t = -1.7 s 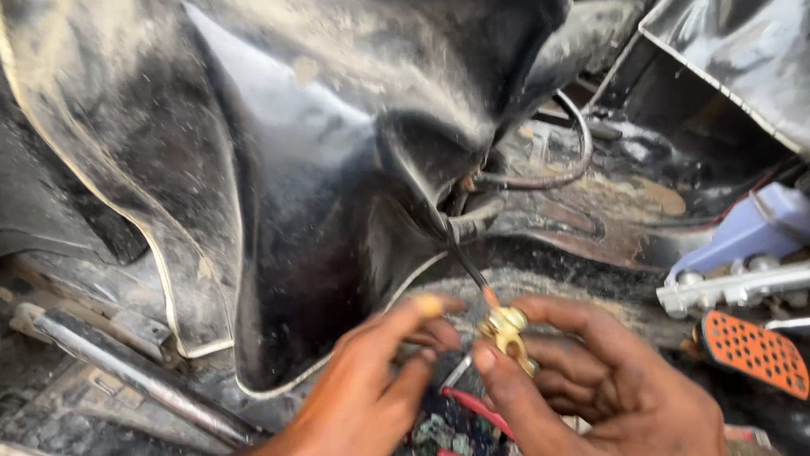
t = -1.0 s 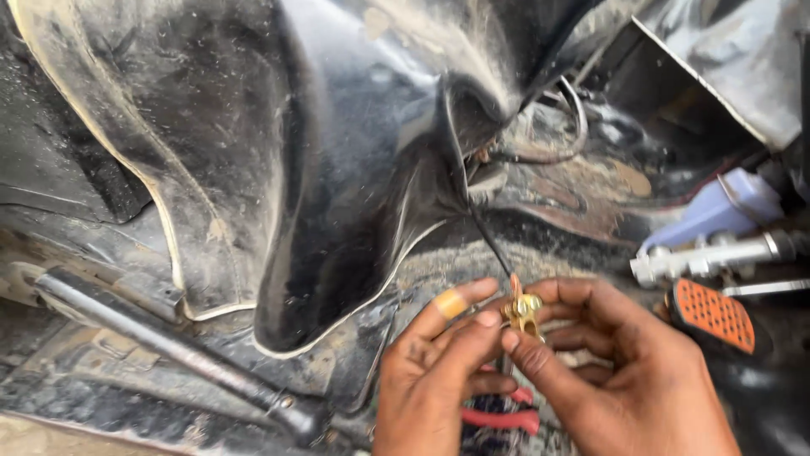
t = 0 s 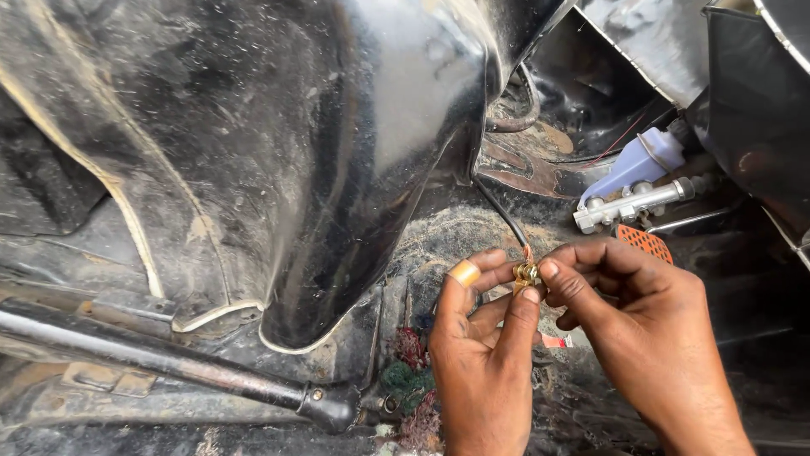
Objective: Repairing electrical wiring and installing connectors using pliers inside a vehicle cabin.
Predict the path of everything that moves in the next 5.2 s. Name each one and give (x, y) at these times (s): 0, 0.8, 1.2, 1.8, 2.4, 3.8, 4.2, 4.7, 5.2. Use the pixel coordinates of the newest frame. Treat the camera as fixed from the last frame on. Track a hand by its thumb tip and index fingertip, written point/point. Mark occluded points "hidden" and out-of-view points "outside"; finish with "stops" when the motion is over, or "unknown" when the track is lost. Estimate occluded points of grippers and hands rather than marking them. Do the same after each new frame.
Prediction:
brass battery terminal clamp: (526, 276) (510, 274) (518, 273) (516, 280) (499, 295) (446, 299) (422, 311) (392, 327) (392, 327)
black cable with stripped copper end: (501, 212) (501, 212) (501, 212) (501, 212) (478, 227) (505, 212) (533, 240) (518, 242) (505, 243)
red-handled pliers: (519, 353) (519, 353) (519, 353) (519, 353) (519, 353) (519, 353) (519, 353) (495, 347) (493, 346)
left hand: (530, 290)/(499, 252) (540, 294)/(510, 255) (547, 295)/(518, 257) (530, 297)/(498, 260) (501, 304)/(479, 255) (459, 317)/(437, 270) (585, 261)/(620, 198) (499, 222)/(575, 199) (549, 255)/(564, 218)
right hand: (554, 271)/(548, 266) (551, 297)/(551, 279) (551, 288)/(547, 275) (559, 293)/(542, 267) (532, 248)/(508, 232) (555, 252)/(535, 244) (547, 278)/(540, 251) (484, 359)/(484, 351) (473, 366)/(510, 362)

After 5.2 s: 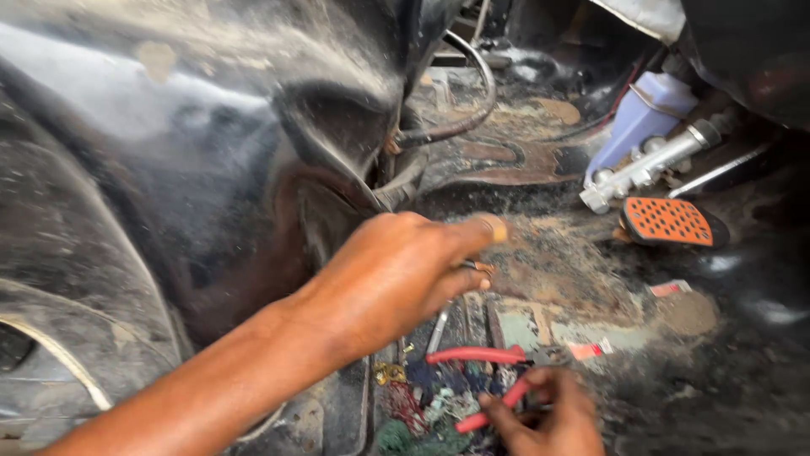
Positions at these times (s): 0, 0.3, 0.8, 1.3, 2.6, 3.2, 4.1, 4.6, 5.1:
black cable with stripped copper end: (468, 263) (459, 275) (441, 275) hidden (426, 253) (429, 261) (429, 270) (423, 264) (421, 258)
red-handled pliers: (504, 374) (509, 373) (531, 335) (632, 357) (473, 355) (464, 340) (468, 353) (474, 337) (486, 326)
multicoloured thread waste rag: (433, 412) (433, 412) (455, 443) outside stops
left hand: (486, 287)/(502, 232) (477, 300)/(495, 234) (435, 275)/(485, 223) (421, 269)/(483, 194) (441, 257)/(471, 195) (435, 257)/(467, 206) (469, 322)/(461, 207) (474, 295)/(441, 169) (486, 293)/(458, 180)
right hand: (487, 400)/(533, 386) (487, 402)/(557, 354) (561, 360)/(550, 351) (753, 373)/(557, 359) (480, 421)/(441, 319) (473, 387)/(441, 312) (405, 361)/(431, 359) (422, 367)/(435, 373) (439, 351)/(459, 366)

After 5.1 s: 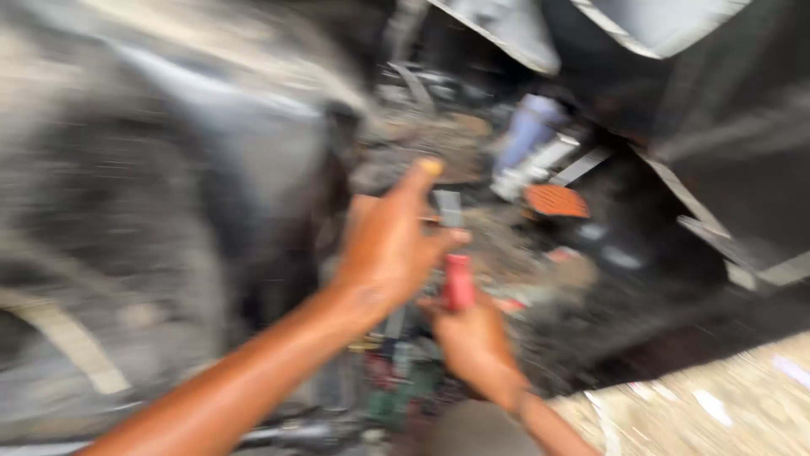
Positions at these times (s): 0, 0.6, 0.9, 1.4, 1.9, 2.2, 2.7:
red-handled pliers: (457, 276) (456, 277) (455, 281) (446, 277) (448, 275) (440, 283) (445, 288)
left hand: (464, 235)/(436, 162) (438, 221)/(449, 161) (443, 216)/(451, 157) (437, 214)/(447, 169) (437, 219)/(447, 174) (432, 226)/(450, 181) (444, 227)/(457, 187)
right hand: (424, 301)/(440, 310) (453, 296)/(432, 270) (451, 303)/(435, 271) (444, 295)/(427, 266) (440, 288)/(427, 268) (432, 279)/(411, 309) (399, 303)/(420, 323)

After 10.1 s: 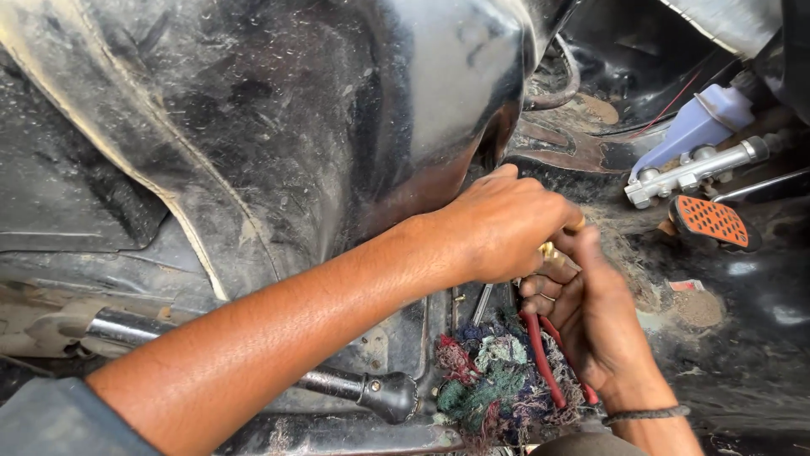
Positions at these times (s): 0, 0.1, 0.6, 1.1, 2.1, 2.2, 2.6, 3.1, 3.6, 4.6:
brass battery terminal clamp: (547, 250) (548, 244) (562, 237) (567, 215) (571, 213) stops
small brass bolt: hidden hidden hidden (603, 223) (572, 227) (570, 226) (570, 221) (570, 223) (570, 215) (583, 212)
left hand: (536, 255)/(567, 241) (536, 253)/(570, 230) (547, 240)/(587, 216) (554, 218)/(587, 197) (551, 210)/(576, 184) (550, 210)/(574, 183) (554, 212)/(573, 178) (551, 207)/(570, 179) (558, 214)/(576, 179) (567, 208)/(579, 180)
right hand: (575, 239)/(536, 237) (592, 241)/(543, 247) (473, 303)/(475, 292) (615, 233)/(602, 211) (578, 241)/(584, 218) (579, 239)/(584, 217) (573, 239)/(588, 221) (577, 239)/(588, 216) (574, 228)/(584, 223) (587, 223)/(589, 209)

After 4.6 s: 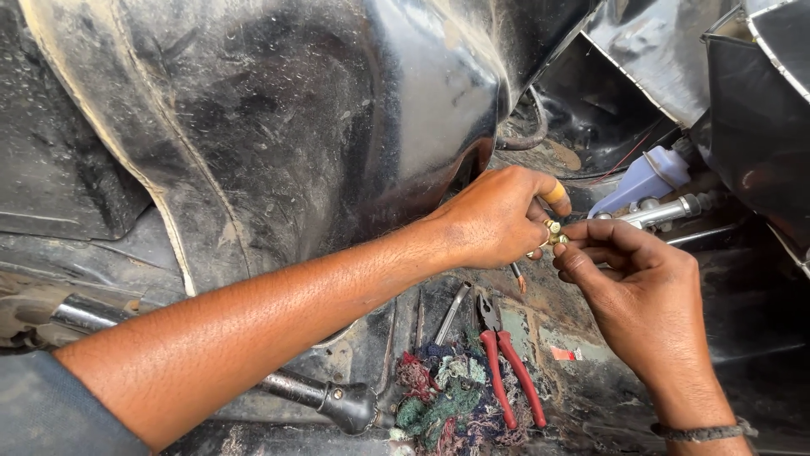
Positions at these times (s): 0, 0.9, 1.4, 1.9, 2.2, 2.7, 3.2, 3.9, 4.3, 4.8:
brass battery terminal clamp: (552, 233) (549, 241) (542, 241) (543, 246) (558, 235) (569, 233) (582, 227) (595, 221) (595, 244) (547, 275)
black cable with stripped copper end: (516, 272) (516, 272) (516, 272) (516, 272) (516, 272) (516, 272) (516, 272) (516, 272) (519, 264) (522, 253)
left hand: (547, 235)/(558, 211) (536, 238)/(554, 210) (529, 237)/(548, 210) (534, 232)/(553, 208) (560, 232)/(572, 209) (562, 232)/(587, 195) (566, 231)/(589, 192) (577, 234)/(595, 192) (532, 217)/(580, 186) (519, 248)/(561, 222)
right hand: (564, 250)/(566, 238) (547, 265)/(562, 258) (539, 260)/(556, 273) (553, 258)/(568, 263) (568, 249)/(583, 252) (555, 245)/(569, 235) (561, 248)/(588, 207) (588, 241)/(612, 208) (583, 256)/(603, 229) (540, 297)/(548, 263)

